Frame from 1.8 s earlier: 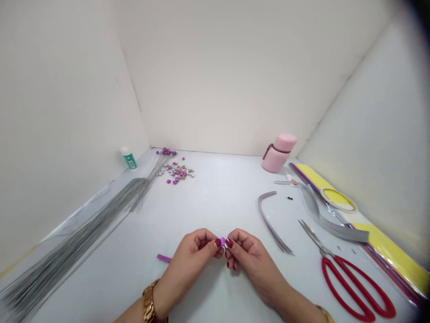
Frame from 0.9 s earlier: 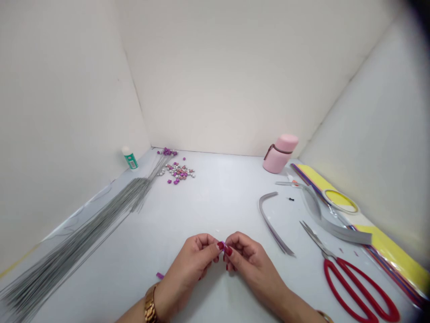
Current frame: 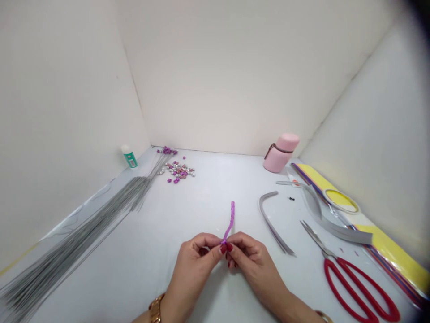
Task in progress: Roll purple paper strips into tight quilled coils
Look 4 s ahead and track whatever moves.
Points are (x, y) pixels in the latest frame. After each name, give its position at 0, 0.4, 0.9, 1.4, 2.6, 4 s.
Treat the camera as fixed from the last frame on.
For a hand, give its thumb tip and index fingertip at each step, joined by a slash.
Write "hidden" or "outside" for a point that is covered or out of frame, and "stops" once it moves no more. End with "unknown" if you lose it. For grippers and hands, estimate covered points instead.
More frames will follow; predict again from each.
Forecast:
purple paper strip with white backing: (225, 240) (222, 241) (220, 243) (221, 244) (217, 244) (230, 255)
left hand: (227, 244)/(228, 249) (220, 240)/(222, 246) (221, 239)/(221, 246) (221, 241)/(221, 243) (211, 232)/(211, 234) (222, 253)/(231, 252)
right hand: (227, 244)/(225, 252) (230, 247)/(222, 240) (224, 246)/(224, 263) (223, 247)/(223, 266) (218, 281)/(213, 304) (227, 250)/(227, 258)

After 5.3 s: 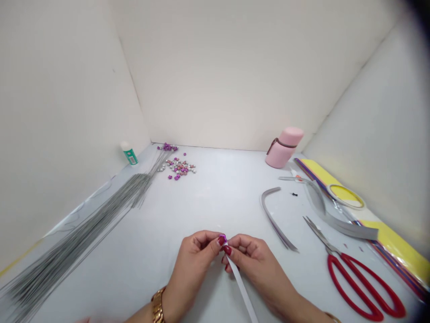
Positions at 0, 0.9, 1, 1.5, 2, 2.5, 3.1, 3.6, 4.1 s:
left hand: (226, 238)/(231, 247) (223, 242)/(229, 241) (222, 243)/(230, 245) (222, 237)/(222, 242) (222, 239)/(225, 237) (222, 239)/(224, 240) (220, 245)/(230, 244) (221, 240)/(226, 240) (220, 242)/(227, 242)
right hand: (226, 246)/(225, 256) (228, 243)/(224, 250) (228, 242)/(225, 251) (223, 246)/(221, 259) (226, 243)/(222, 259) (226, 244)/(224, 259) (228, 242)/(220, 244) (226, 243)/(220, 245) (226, 244)/(225, 258)

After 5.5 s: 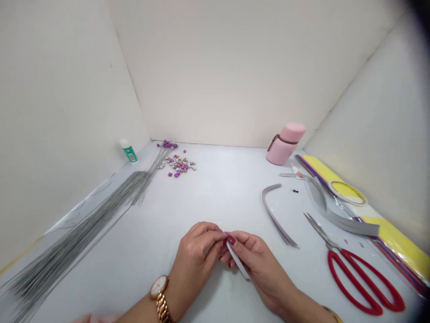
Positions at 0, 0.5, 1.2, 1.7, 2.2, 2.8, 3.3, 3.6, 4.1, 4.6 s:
left hand: (219, 241)/(229, 241) (223, 233)/(225, 236) (224, 234)/(226, 239) (218, 236)/(226, 238) (223, 235)/(229, 233) (217, 237)/(225, 236) (226, 237)/(228, 237) (220, 232)/(223, 235) (220, 243)/(230, 241) (224, 234)/(226, 237)
right hand: (228, 237)/(219, 240) (227, 238)/(221, 249) (229, 245)/(225, 254) (228, 243)/(224, 254) (229, 238)/(221, 245) (226, 240)/(222, 249) (228, 237)/(223, 244) (226, 240)/(223, 248) (229, 236)/(222, 245) (227, 240)/(222, 251)

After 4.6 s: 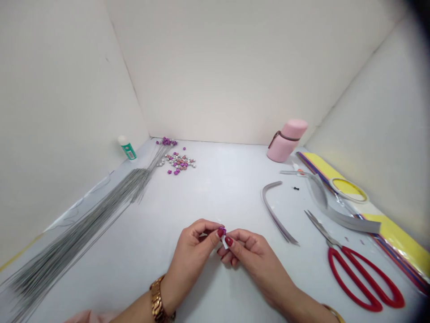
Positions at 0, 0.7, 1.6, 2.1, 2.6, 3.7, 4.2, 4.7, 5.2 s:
purple paper strip with white backing: (224, 235) (227, 234) (225, 235) (226, 233) (228, 233) (229, 235) (230, 236) (231, 238) (233, 239)
left hand: (224, 232)/(226, 235) (226, 234)/(229, 238) (222, 231)/(224, 234) (231, 238)/(232, 229) (230, 235)/(236, 235) (228, 236)/(231, 234) (227, 237)/(230, 235) (232, 240)/(234, 239) (234, 240)/(239, 242)
right hand: (227, 238)/(222, 248) (227, 238)/(227, 248) (229, 236)/(227, 239) (231, 236)/(230, 242) (232, 235)/(231, 238) (235, 236)/(234, 240) (236, 235)/(238, 241) (236, 237)/(239, 233) (235, 236)/(237, 231)

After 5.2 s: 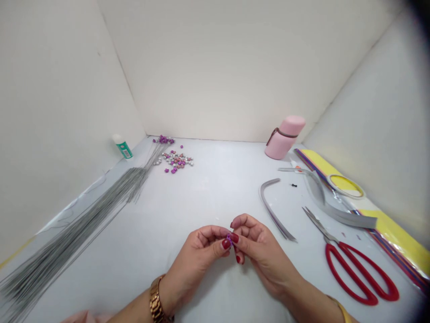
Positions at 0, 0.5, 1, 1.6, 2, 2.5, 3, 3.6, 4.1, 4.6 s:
purple paper strip with white backing: (230, 238) (224, 231) (227, 233) (225, 240) (228, 246) (227, 246) (230, 249) (228, 243) (225, 242) (228, 245)
left hand: (232, 239)/(236, 241) (226, 232)/(230, 234) (229, 234)/(232, 237) (219, 240)/(225, 253) (226, 235)/(228, 250) (223, 240)/(224, 255) (224, 243)/(225, 256) (226, 239)/(229, 245) unknown
right hand: (232, 234)/(235, 229) (233, 228)/(232, 240) (230, 231)/(231, 245) (228, 231)/(224, 254) (226, 236)/(227, 259) (226, 232)/(226, 256) (227, 240)/(225, 257) (231, 227)/(226, 253) (227, 234)/(229, 258) (232, 229)/(223, 256)

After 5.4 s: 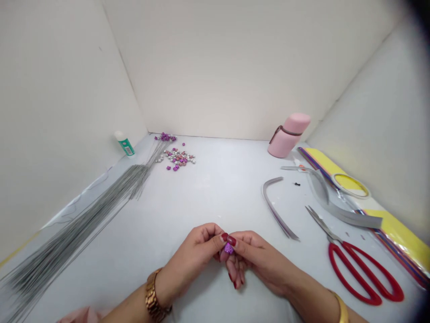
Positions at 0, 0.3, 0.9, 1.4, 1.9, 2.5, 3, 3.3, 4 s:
purple paper strip with white backing: (228, 248) (228, 246) (231, 237) (230, 240) (229, 236) (230, 232) (229, 233) stops
left hand: (229, 236)/(226, 250) (225, 229)/(225, 244) (227, 241)/(234, 237) (233, 247)/(236, 237) (235, 241)/(238, 240) (227, 240)/(232, 236) (231, 237)/(233, 239) (233, 238)/(233, 236) (235, 240)/(232, 235)
right hand: (228, 236)/(223, 260) (229, 235)/(221, 255) (234, 230)/(235, 239) (235, 231)/(238, 239) (236, 229)/(238, 239) (236, 226)/(238, 239) (236, 228)/(238, 242) stops

